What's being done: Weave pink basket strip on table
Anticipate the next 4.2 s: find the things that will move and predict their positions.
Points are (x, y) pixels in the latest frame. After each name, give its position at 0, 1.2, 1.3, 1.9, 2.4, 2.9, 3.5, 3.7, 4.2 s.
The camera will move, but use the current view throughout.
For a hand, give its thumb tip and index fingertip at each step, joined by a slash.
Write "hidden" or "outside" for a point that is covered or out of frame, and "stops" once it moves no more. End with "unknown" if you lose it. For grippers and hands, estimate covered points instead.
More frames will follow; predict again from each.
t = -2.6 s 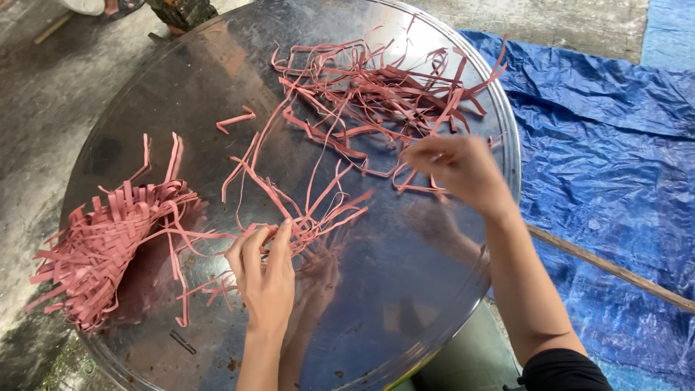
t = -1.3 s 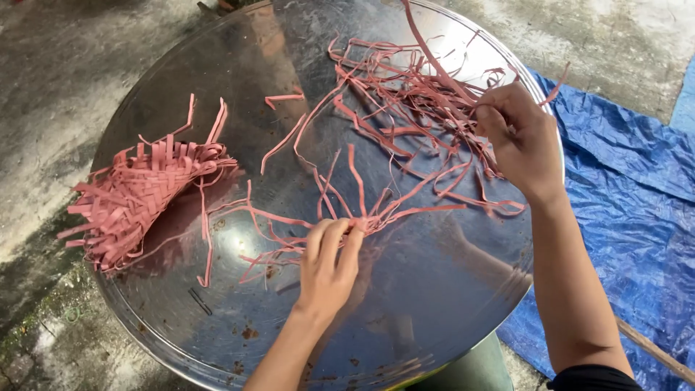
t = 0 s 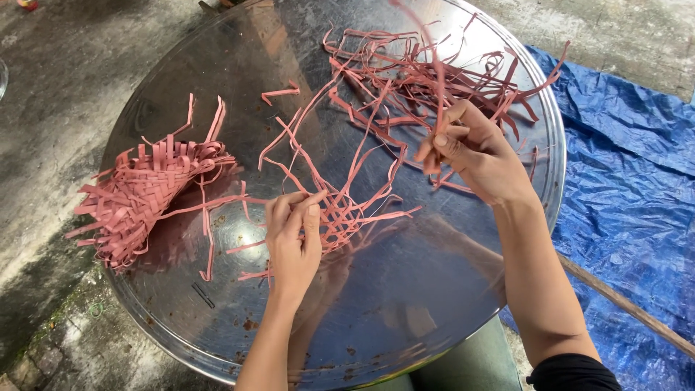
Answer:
long pink weaving strip: (440, 81) (365, 211) (366, 210) (363, 211) (380, 199) (415, 116) (360, 212) (360, 210) (392, 248)
left hand: (311, 206)/(325, 193) (299, 216)/(316, 196) (290, 216)/(313, 195) (310, 213)/(326, 196) (299, 207)/(321, 189) (302, 224)/(323, 192) (299, 208)/(319, 195) (303, 205)/(319, 197) (287, 209)/(319, 192)
right hand: (434, 136)/(435, 132) (422, 198)/(413, 200) (418, 196)/(409, 198) (421, 198)/(416, 203) (429, 211)/(420, 217) (450, 172)/(443, 174) (412, 211)/(407, 219) (410, 214)/(406, 222) (381, 224)/(381, 236)

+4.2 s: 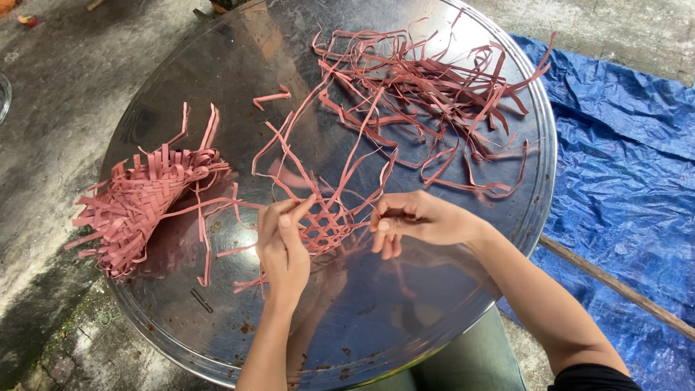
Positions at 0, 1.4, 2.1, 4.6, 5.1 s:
small pink open-weave basket piece: (325, 225) (336, 215) (330, 210) (357, 221) (370, 232)
long pink weaving strip: (389, 250) (347, 243) (389, 267) hidden (516, 186)
left hand: (282, 216)/(314, 197) (304, 201)/(330, 180) (294, 200)/(312, 175) (355, 226)/(342, 198) (347, 229)/(336, 206)
right hand: (376, 226)/(377, 238) (375, 224)/(367, 219) (389, 234)/(381, 233) unknown

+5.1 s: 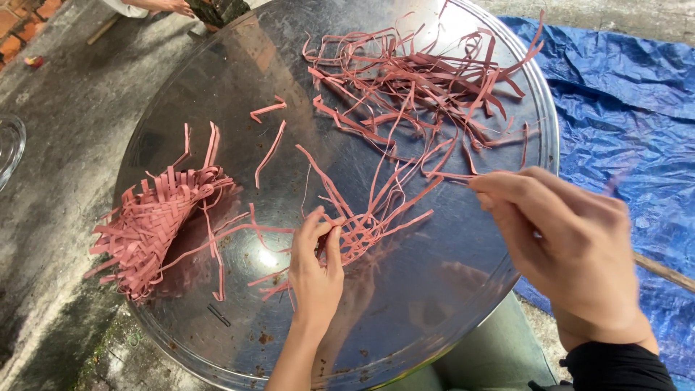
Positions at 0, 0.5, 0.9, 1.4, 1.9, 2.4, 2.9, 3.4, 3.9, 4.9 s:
small pink open-weave basket piece: (356, 235) (351, 245) (348, 251) (350, 249) (288, 255) (303, 228) (316, 241) (303, 231) (304, 240) (310, 236)
long pink weaving strip: (478, 179) (474, 226) (464, 212) (453, 206) (441, 214) (402, 179) (393, 192) (406, 138) (258, 254) (303, 242)
left hand: (334, 234)/(320, 213) (333, 235)/(336, 228) (333, 234)/(321, 223) (336, 234)/(326, 223) (227, 282)/(206, 285) (259, 241)/(218, 239) (314, 259)/(293, 246) (280, 239)/(282, 235) (278, 249)/(285, 243) (314, 244)/(304, 249)
right hand: (488, 189)/(472, 191) (366, 200)/(351, 196) (351, 214)/(344, 226) (364, 215)/(347, 223) (360, 239)/(341, 252) (381, 219)/(342, 232) (352, 243)/(333, 249) (350, 276)/(347, 292) (343, 240)/(337, 241) (337, 226)/(328, 224)

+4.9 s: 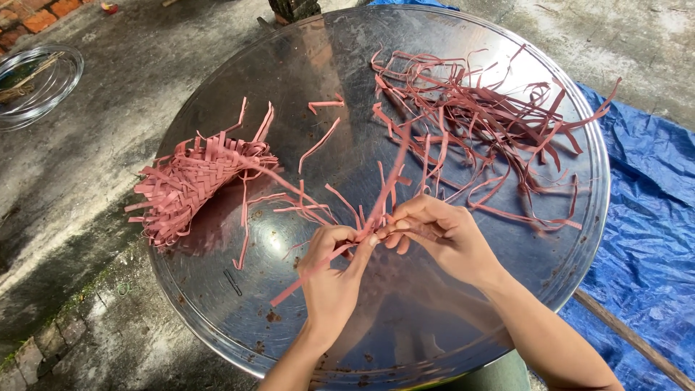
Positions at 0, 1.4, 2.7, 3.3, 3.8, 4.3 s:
small pink open-weave basket piece: (371, 230) (384, 226) (392, 227) (376, 242) (383, 227) (393, 231)
long pink weaving strip: (364, 234) (367, 232) (382, 227) (397, 219) (404, 215) (405, 205)
left hand: (372, 238)/(360, 241) (376, 235)/(377, 238) (374, 242)/(384, 231) (367, 232)/(381, 248) (381, 239)/(380, 220) (379, 238)/(358, 203)
right hand: (401, 227)/(393, 224) (401, 213)/(391, 215) (399, 231)/(387, 227) (383, 243)/(376, 239) (385, 242)/(383, 240) (394, 228)/(390, 223)

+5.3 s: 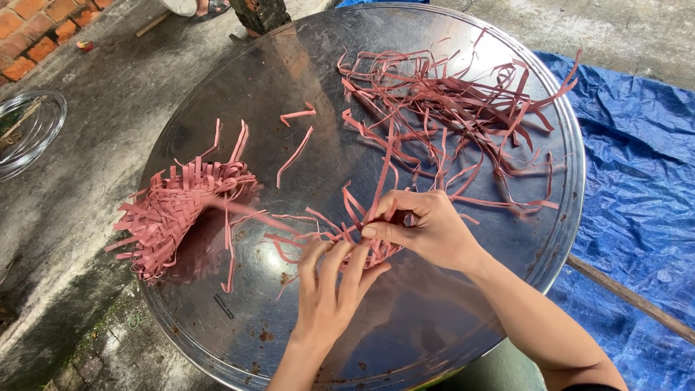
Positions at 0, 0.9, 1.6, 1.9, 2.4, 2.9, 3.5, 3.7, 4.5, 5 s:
small pink open-weave basket piece: (367, 247) (338, 238) (342, 238) (337, 234) (329, 238) (330, 240) (332, 239) (344, 239) (335, 231) (330, 227)
long pink weaving strip: (376, 204) (328, 203) (324, 199) (312, 193) (309, 192) (317, 191) (328, 193) (349, 212) (332, 188) (324, 181)
left hand: (389, 263)/(363, 243) (346, 245)/(343, 235) (347, 253)/(333, 230) (341, 247)/(327, 228) (337, 250)/(311, 236) (340, 246)/(321, 243) (347, 246)/(325, 233) (355, 251)/(343, 242) (343, 242)/(331, 233) (340, 242)/(328, 233)
right hand: (365, 229)/(373, 229) (335, 213)/(336, 194) (340, 218)/(339, 202) (336, 216)/(336, 176) (331, 251)/(325, 226) (331, 245)/(324, 234) (338, 227)/(323, 230) (341, 224)/(326, 217) stops

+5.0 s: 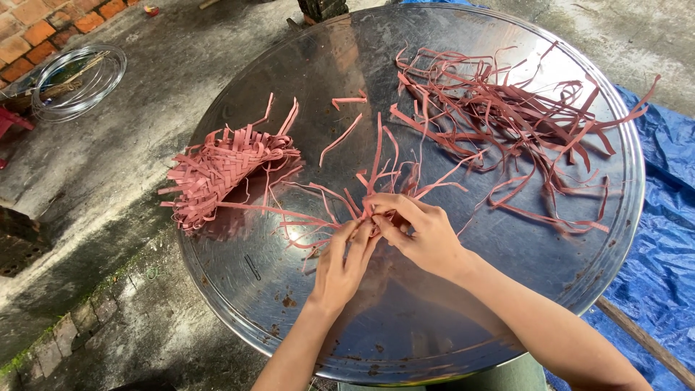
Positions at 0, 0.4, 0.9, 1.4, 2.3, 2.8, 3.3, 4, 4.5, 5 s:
small pink open-weave basket piece: (371, 219) (367, 227) (371, 223) (371, 224) (370, 220) (362, 223) (368, 229) (366, 229) (376, 231) (377, 233)
long pink weaving strip: (375, 174) (363, 181) (374, 183) (375, 184) (393, 196) (400, 191) (388, 210) (382, 220) stops
left hand: (377, 236)/(369, 225) (380, 231)/(353, 220) (384, 244)/(367, 226) (380, 241)/(360, 222) (376, 242)/(365, 221) (370, 235)/(348, 219) (368, 240)/(348, 222) (374, 239)/(360, 217) (378, 248)/(367, 226) (379, 250)/(371, 229)
right hand: (382, 217)/(372, 206) (382, 222)/(375, 201) (372, 233)/(375, 231) (371, 231)/(374, 232) (372, 240)/(374, 241) (406, 200)/(396, 188) (393, 207)/(390, 207) (385, 217)/(385, 221) (388, 208)/(389, 216) (386, 214)/(387, 222)

